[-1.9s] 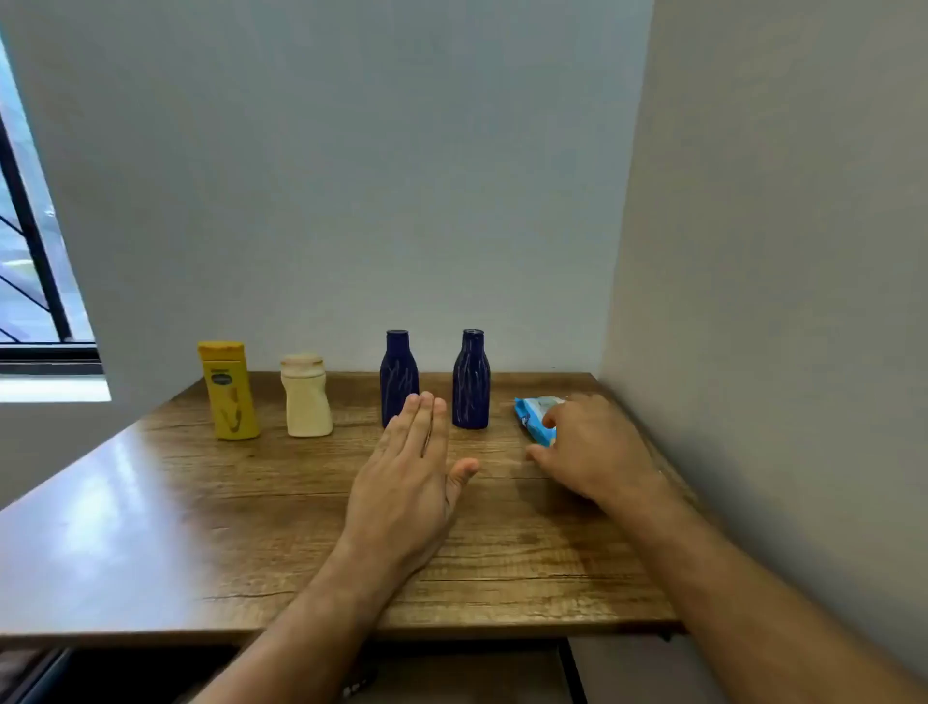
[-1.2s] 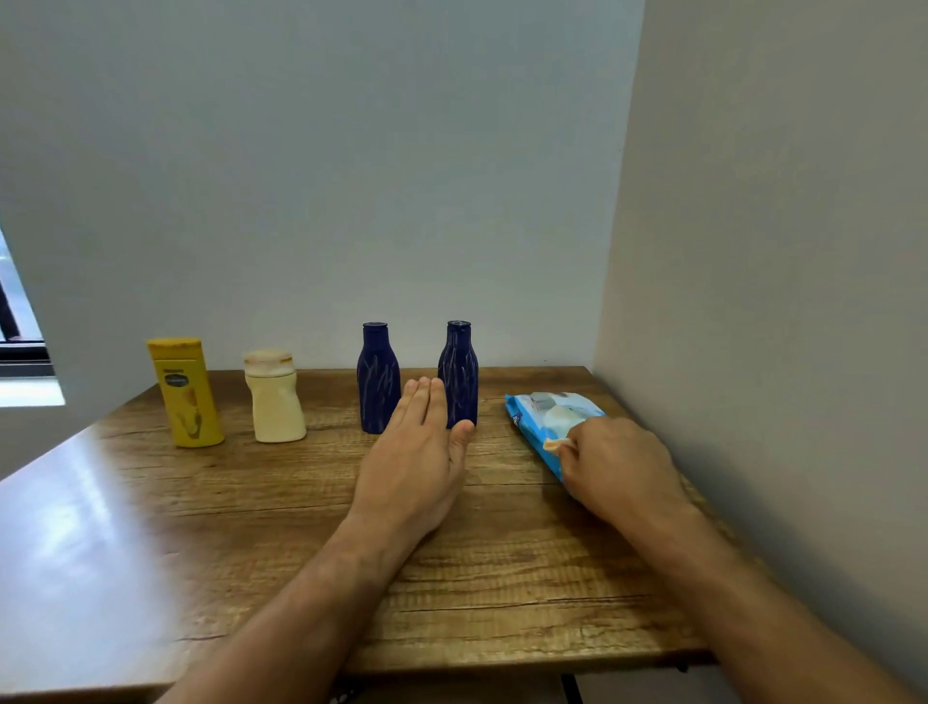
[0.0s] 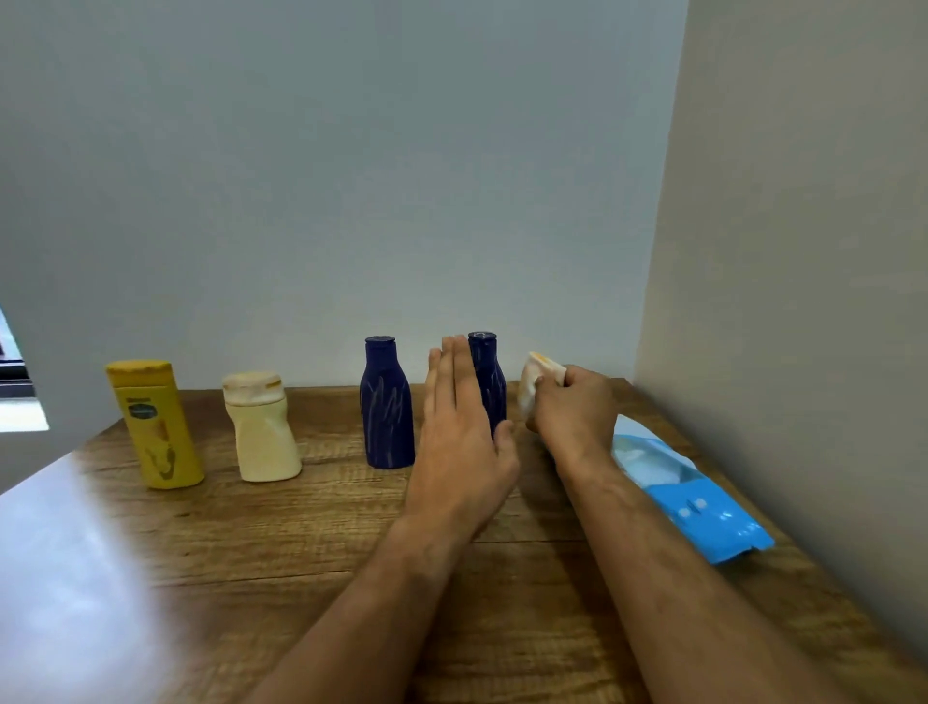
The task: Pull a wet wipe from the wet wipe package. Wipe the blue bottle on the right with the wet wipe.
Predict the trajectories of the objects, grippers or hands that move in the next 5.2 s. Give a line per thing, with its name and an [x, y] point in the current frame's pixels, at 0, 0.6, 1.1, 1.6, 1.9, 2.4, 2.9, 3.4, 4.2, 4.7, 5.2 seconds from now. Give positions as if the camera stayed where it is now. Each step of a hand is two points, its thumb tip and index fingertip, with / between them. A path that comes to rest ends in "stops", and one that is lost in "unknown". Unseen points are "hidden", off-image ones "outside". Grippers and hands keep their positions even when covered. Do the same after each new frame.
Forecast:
dark blue lotion bottle: [490, 393] [488, 395] [443, 427] [387, 447] [395, 439] [399, 435] [406, 445] [404, 446] [372, 427] [381, 432] [408, 459]
folded white wet wipe: [536, 379] [523, 387] [503, 394] [467, 408] [448, 401] [431, 410] [433, 401] [432, 410] [397, 500] [397, 478] [442, 402]
left hand: [504, 410]/[455, 328] [511, 422]/[467, 368] [458, 424]/[462, 403] [396, 418]/[411, 403] [366, 394]/[428, 410] [367, 389]/[423, 405] [381, 394]/[428, 415] [375, 399]/[423, 417] [331, 389]/[397, 404] [351, 392]/[411, 410] [395, 407]/[435, 432]
right hand: [549, 377]/[533, 384] [528, 381]/[517, 383] [505, 392]/[503, 375] [456, 392]/[460, 386] [440, 393]/[432, 380] [432, 414]/[420, 392] [433, 403]/[426, 384] [432, 414]/[424, 393] [381, 497]/[376, 501] [385, 475]/[379, 478] [437, 406]/[428, 388]

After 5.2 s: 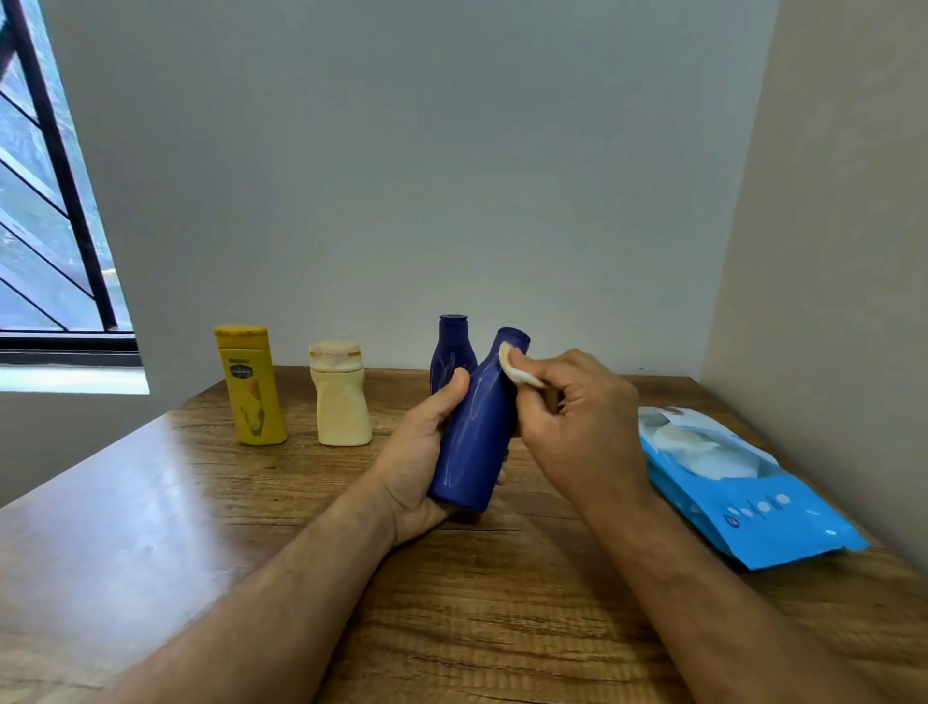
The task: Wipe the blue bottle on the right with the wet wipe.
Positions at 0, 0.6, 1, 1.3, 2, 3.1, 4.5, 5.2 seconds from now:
dark blue lotion bottle: [481, 424] [486, 426] [460, 404] [476, 421] [473, 421] [486, 423] [485, 426] [476, 412]
folded white wet wipe: [518, 370] [529, 362] [473, 433] [497, 390] [495, 402] [520, 365] [525, 364] [510, 381]
left hand: [471, 373]/[507, 402] [479, 377]/[510, 405] [440, 360]/[490, 383] [466, 372]/[505, 395] [461, 371]/[502, 396] [468, 372]/[506, 396] [473, 370]/[510, 401] [459, 362]/[502, 386]
right hand: [513, 373]/[505, 356] [519, 362]/[515, 352] [457, 430]/[449, 416] [490, 387]/[485, 382] [483, 397]/[477, 397] [513, 369]/[507, 351] [517, 366]/[512, 352] [501, 379]/[492, 370]

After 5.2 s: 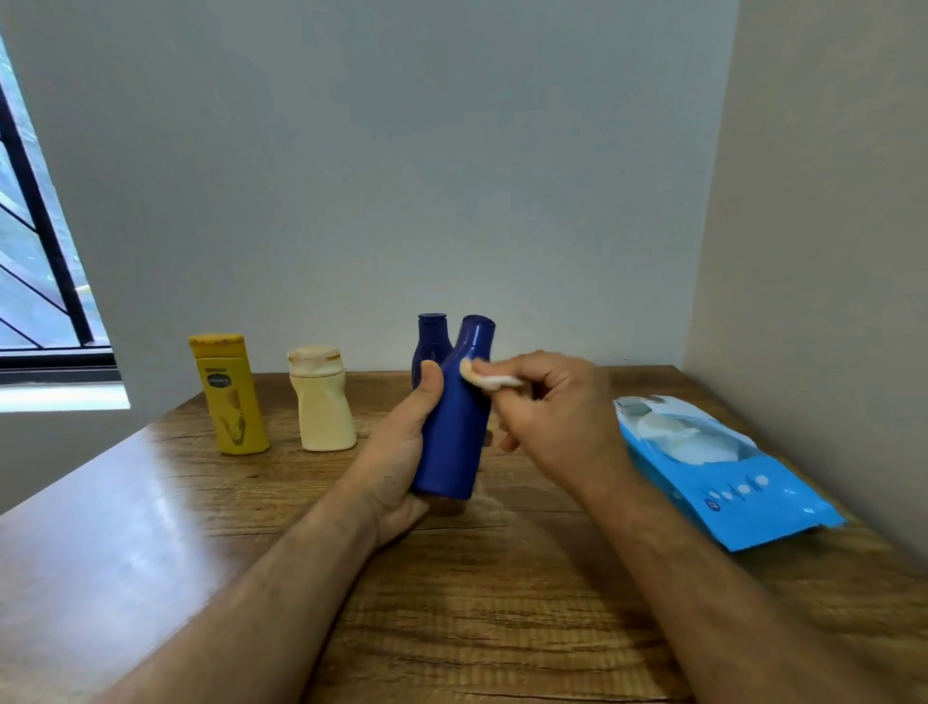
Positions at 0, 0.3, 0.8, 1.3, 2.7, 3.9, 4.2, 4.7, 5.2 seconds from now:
dark blue lotion bottle: [457, 411] [457, 418] [452, 411] [466, 429] [438, 409] [447, 411] [455, 415] [466, 428] [460, 419]
folded white wet wipe: [489, 377] [471, 392] [455, 434] [489, 398] [472, 422] [471, 424] [480, 400] [513, 362] [502, 374]
left hand: [437, 361]/[482, 383] [443, 367]/[486, 383] [441, 372]/[474, 353] [476, 414]/[483, 364] [427, 372]/[451, 348] [431, 367]/[460, 351] [435, 385]/[471, 353] [448, 387]/[488, 370] [452, 388]/[476, 354]
right hand: [479, 376]/[470, 368] [469, 392]/[453, 377] [451, 431]/[433, 421] [477, 400]/[466, 389] [459, 421]/[454, 422] [451, 428]/[454, 426] [460, 399]/[465, 406] [502, 355]/[500, 363] [488, 372]/[486, 371]

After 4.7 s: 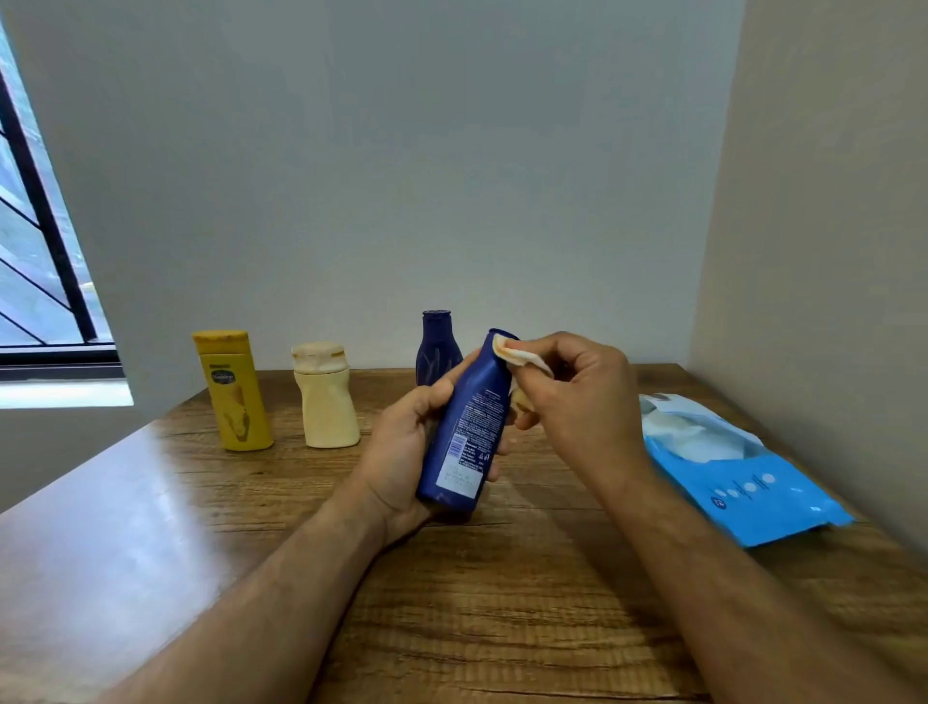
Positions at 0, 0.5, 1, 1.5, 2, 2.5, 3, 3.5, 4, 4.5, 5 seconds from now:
dark blue lotion bottle: [471, 424] [465, 414] [446, 400] [424, 381] [409, 375] [410, 385] [430, 386] [452, 385] [463, 394] [462, 385] [457, 383]
folded white wet wipe: [519, 357] [508, 370] [479, 399] [472, 402] [462, 440] [447, 440] [454, 403] [482, 367] [498, 357] [506, 352] [482, 359]
left hand: [454, 382]/[493, 366] [457, 383]/[482, 349] [432, 365]/[460, 333] [427, 358]/[454, 363] [406, 348]/[424, 344] [396, 352]/[427, 358] [417, 352]/[439, 354] [428, 363]/[449, 334] [446, 369]/[468, 339] [474, 397]/[475, 330] [473, 417]/[454, 328]
right hand: [508, 350]/[506, 358] [493, 368]/[492, 366] [459, 401]/[462, 403] [458, 404]/[454, 401] [451, 439]/[447, 441] [439, 440]/[431, 438] [449, 406]/[440, 391] [473, 368]/[465, 351] [492, 357]/[485, 341] [505, 353]/[497, 334] [487, 360]/[476, 333]

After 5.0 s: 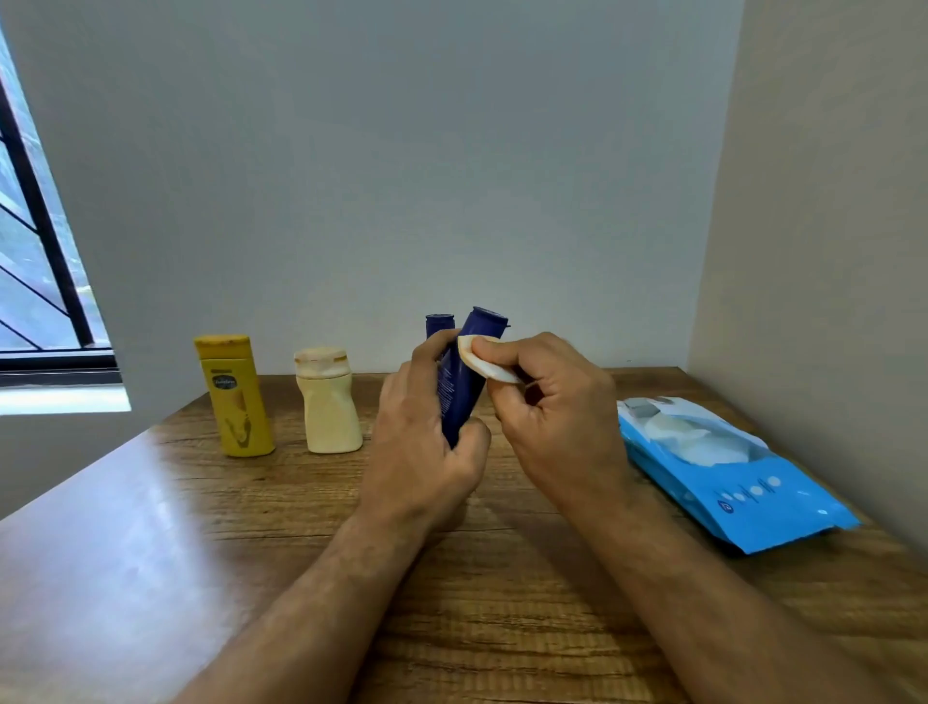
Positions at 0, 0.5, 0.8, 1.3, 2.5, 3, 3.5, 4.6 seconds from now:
dark blue lotion bottle: [463, 388] [467, 402] [475, 398] [473, 395] [485, 408] [467, 396] [453, 408] [450, 401]
folded white wet wipe: [487, 364] [478, 389] [521, 360] [520, 351] [530, 367] [542, 372] [501, 395] [484, 392]
left hand: [478, 422]/[459, 332] [501, 427]/[463, 342] [507, 426]/[470, 339] [526, 430]/[469, 338] [470, 421]/[492, 377] [513, 410]/[494, 375] [478, 423]/[479, 375] [477, 413]/[476, 365]
right hand: [493, 365]/[481, 338] [477, 387]/[467, 367] [507, 358]/[508, 347] [515, 350]/[506, 338] [515, 363]/[517, 370] [519, 359]/[517, 365] [489, 399]/[473, 386] [482, 391]/[459, 373]

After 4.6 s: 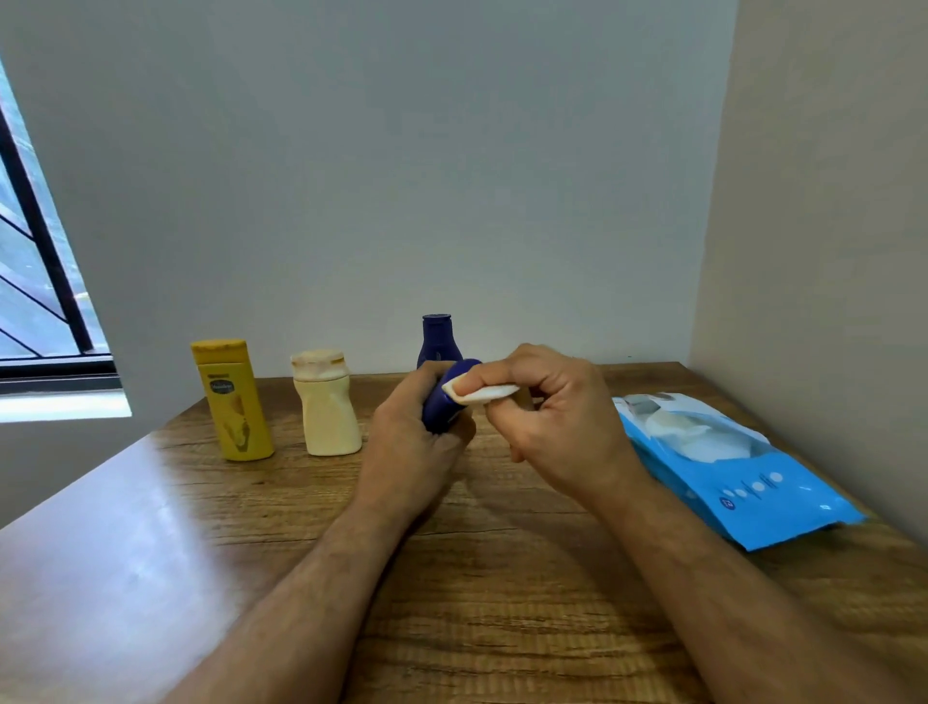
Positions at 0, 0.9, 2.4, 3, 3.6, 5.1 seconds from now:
dark blue lotion bottle: [448, 402] [444, 393] [483, 406] [469, 388] [491, 438] [447, 399]
folded white wet wipe: [481, 393] [473, 390] [513, 349] [521, 340] [526, 348] [525, 365]
left hand: [475, 414]/[473, 366] [471, 403]/[460, 360] [518, 417]/[460, 361] [503, 413]/[470, 330] [512, 423]/[487, 392] [465, 431]/[438, 388]
right hand: [479, 392]/[456, 375] [480, 386]/[448, 369] [521, 354]/[493, 321] [534, 349]/[507, 313] [536, 353]/[508, 322] [514, 354]/[496, 343]

